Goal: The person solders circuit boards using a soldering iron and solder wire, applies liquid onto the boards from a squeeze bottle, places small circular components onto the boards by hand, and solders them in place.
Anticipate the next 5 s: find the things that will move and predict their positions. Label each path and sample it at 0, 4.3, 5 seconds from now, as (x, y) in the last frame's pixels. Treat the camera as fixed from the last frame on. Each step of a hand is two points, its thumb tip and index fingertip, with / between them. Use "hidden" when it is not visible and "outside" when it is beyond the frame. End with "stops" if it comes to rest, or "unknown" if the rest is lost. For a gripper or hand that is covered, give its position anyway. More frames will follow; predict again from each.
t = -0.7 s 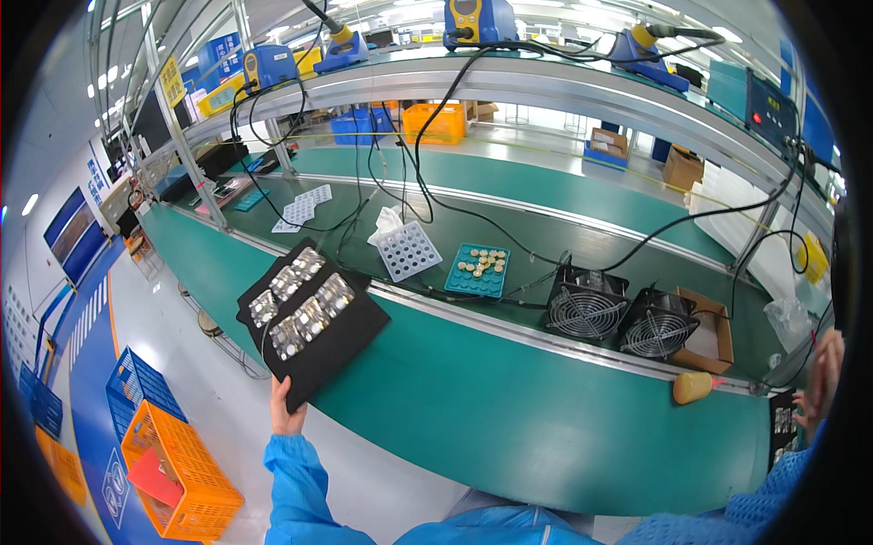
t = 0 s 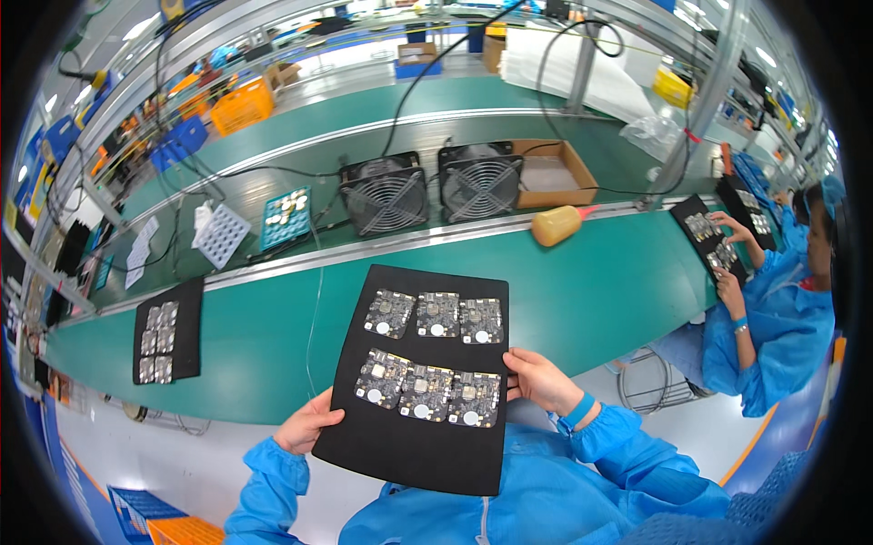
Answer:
black foam mat with six circuit boards: (420, 375) (491, 339) (491, 339)
right hand: (508, 352)/(489, 357) (568, 227)/(551, 218) (570, 223)/(549, 218)

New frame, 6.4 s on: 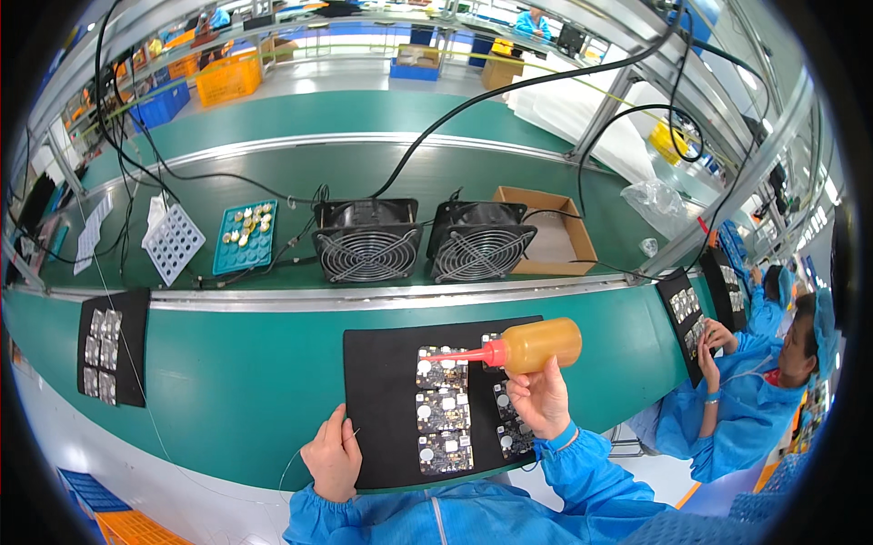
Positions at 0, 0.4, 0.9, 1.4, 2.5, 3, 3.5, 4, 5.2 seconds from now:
amber squeeze bottle with red nozzle: (535, 346) (542, 347) (498, 436) (502, 399) (524, 371) (523, 374) (598, 351) (573, 368) (561, 400)
left hand: (344, 423)/(340, 409) (377, 435)/(365, 411) (475, 453)/(459, 417) (480, 444)/(458, 389) (334, 433)/(333, 426) stops
right hand: (555, 355)/(522, 342) (570, 360)/(527, 338) (479, 475)/(503, 405) (520, 405)/(478, 388) (493, 391)/(513, 354) (492, 392)/(513, 355) (594, 361)/(587, 336) (549, 379)/(573, 350) (540, 423)/(551, 378)

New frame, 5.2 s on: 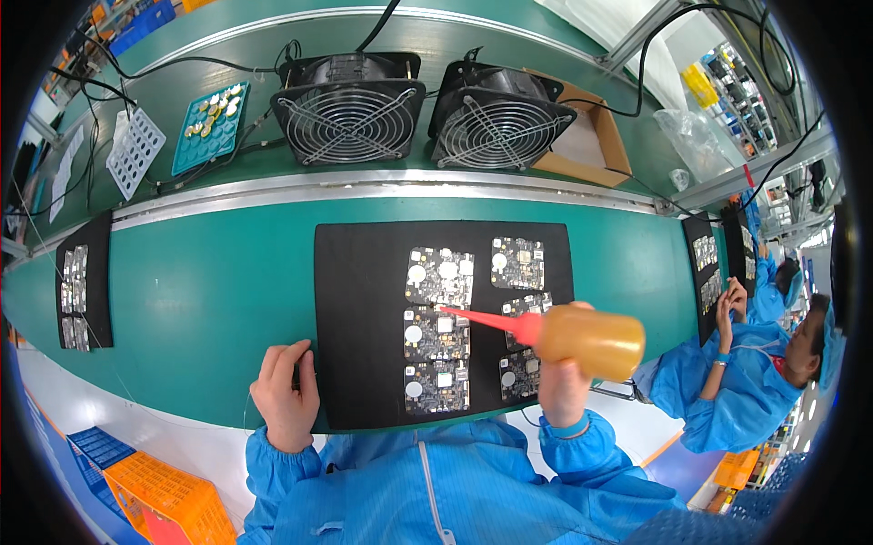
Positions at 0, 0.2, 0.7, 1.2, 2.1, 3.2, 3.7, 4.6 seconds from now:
amber squeeze bottle with red nozzle: (585, 341) (584, 358) (534, 394) (586, 364) (622, 327) (625, 380) (634, 385) (625, 217)
left hand: (300, 353)/(303, 345) (301, 350)/(304, 343) (305, 352)/(306, 346) (306, 353)/(306, 346) (303, 354)/(304, 346) (292, 348)/(295, 340) (288, 346)/(291, 338) (326, 353)/(301, 343)
right hand: (558, 368)/(574, 308) (580, 387)/(572, 327) (499, 421)/(522, 365) (569, 393)/(567, 331) (632, 348)/(608, 306) (613, 405)/(618, 355) (617, 405)/(623, 360) (609, 245)/(612, 217)

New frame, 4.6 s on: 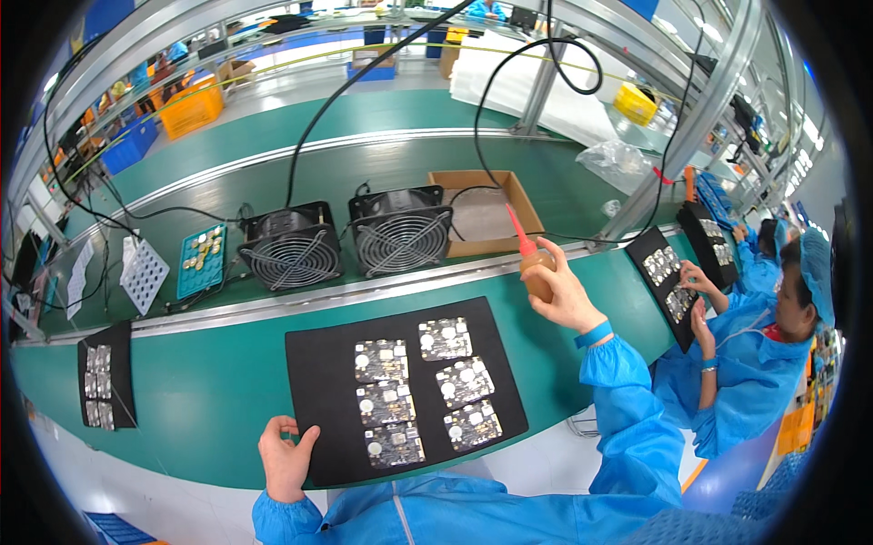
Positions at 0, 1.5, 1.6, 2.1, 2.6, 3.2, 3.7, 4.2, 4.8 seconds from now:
amber squeeze bottle with red nozzle: (539, 272) (511, 280) stops
yellow-rimmed coin cell: hidden hidden hidden (339, 421) (316, 391) (328, 373) (340, 366) (345, 373) (346, 374)
yellow-rimmed coin cell: hidden hidden hidden (359, 419) (417, 381) (439, 358) (434, 357) (431, 358) (433, 346)
left hand: (311, 434)/(291, 428) (198, 264)/(199, 261) (188, 263)/(189, 255) (348, 424)/(343, 415) (315, 398)/(319, 376) (326, 378)/(324, 363) (340, 369)/(340, 354) (336, 380)/(341, 365) (337, 381)/(343, 365)
right hand: (535, 301)/(528, 277) (516, 309)/(512, 279) (507, 316)/(502, 289) (358, 433)/(353, 410) (421, 385)/(414, 379) (438, 361)/(433, 353) (435, 359)/(430, 351) (432, 361)/(428, 353) (434, 350)/(430, 340)

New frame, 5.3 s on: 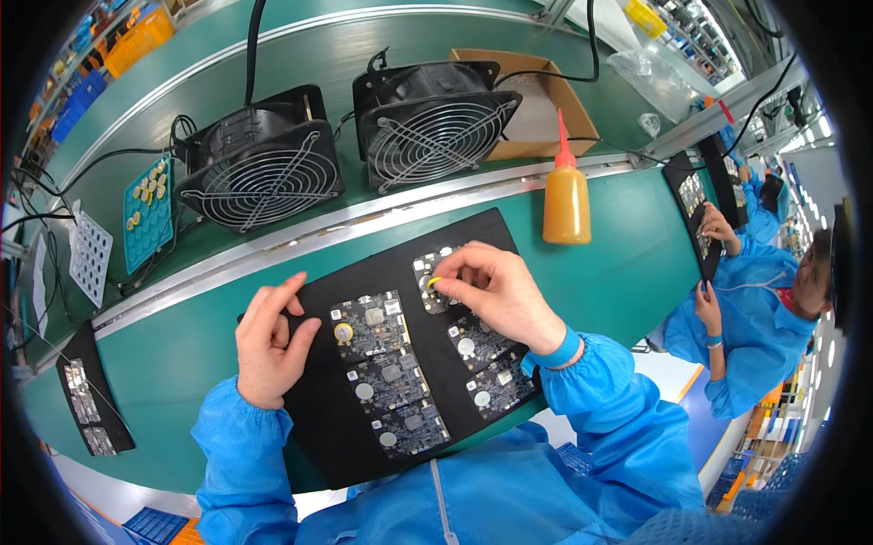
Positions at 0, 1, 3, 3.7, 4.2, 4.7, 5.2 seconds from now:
yellow-rimmed coin cell: hidden hidden hidden (212, 268) (417, 371) (500, 325) (488, 336)
left hand: (306, 325)/(303, 276) (302, 319)/(298, 275) (136, 233)/(134, 231) (208, 285)/(212, 285) (155, 246)/(149, 239) (124, 249)/(121, 252) (306, 385)/(305, 382)
right hand: (443, 286)/(442, 274) (438, 292)/(440, 269) (504, 304)/(500, 293) (396, 362)/(387, 341) (440, 381)/(423, 363) (504, 328)/(504, 319) (497, 334)/(483, 321)

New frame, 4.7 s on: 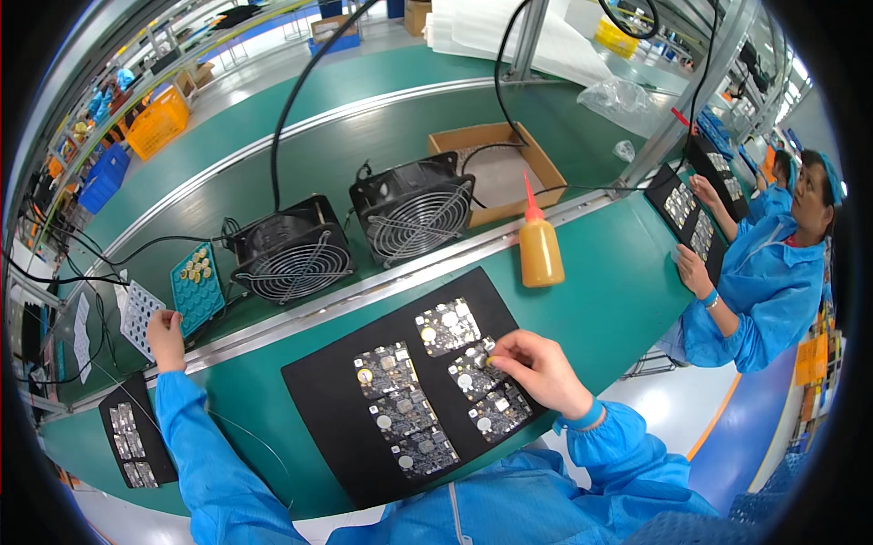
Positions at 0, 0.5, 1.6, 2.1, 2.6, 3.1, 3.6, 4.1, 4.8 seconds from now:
yellow-rimmed coin cell: (491, 361) (480, 371) (495, 373) (487, 381) (482, 380) (472, 380) (463, 385) stops
yellow-rimmed coin cell: hidden (342, 427) (345, 433) (384, 426) stops
left hand: (173, 318)/(170, 320) (338, 424)/(337, 422) (342, 438)/(337, 430) (380, 428)/(374, 423) (376, 423)/(365, 422) (374, 424)/(363, 422) (359, 422)/(354, 424) (322, 415)/(317, 409) (212, 268)/(208, 261)
right hand: (495, 363)/(495, 356) (489, 369)/(476, 359) (505, 372)/(502, 365) (497, 380)/(494, 376) (492, 380)/(488, 374) (482, 382)/(478, 371) (470, 386)/(466, 377) (472, 383)/(468, 369) (521, 360)/(518, 356)

